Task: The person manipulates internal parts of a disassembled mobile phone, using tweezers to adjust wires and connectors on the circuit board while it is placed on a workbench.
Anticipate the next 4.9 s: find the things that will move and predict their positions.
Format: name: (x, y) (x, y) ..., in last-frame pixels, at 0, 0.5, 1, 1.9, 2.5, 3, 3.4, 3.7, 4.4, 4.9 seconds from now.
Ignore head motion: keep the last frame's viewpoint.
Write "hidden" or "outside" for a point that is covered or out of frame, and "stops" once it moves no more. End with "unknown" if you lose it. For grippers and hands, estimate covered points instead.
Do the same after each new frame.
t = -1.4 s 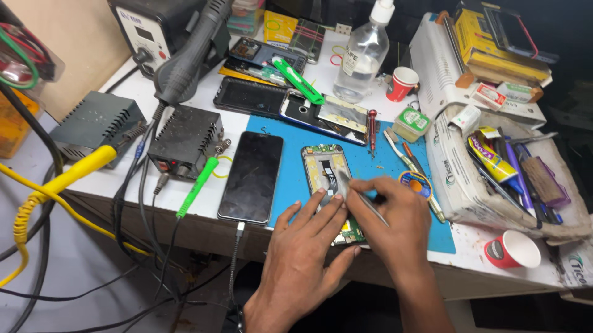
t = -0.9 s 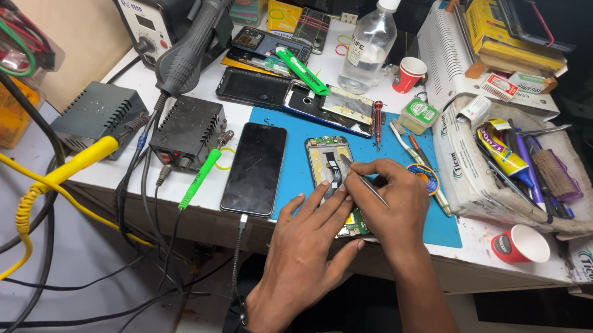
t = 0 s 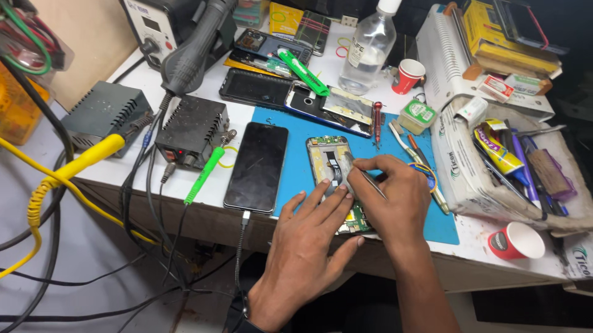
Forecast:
metal tweezers: (367, 179) (367, 189) (371, 192) (364, 182) (362, 176) (370, 192) (371, 188) (366, 194) (368, 182) (368, 185)

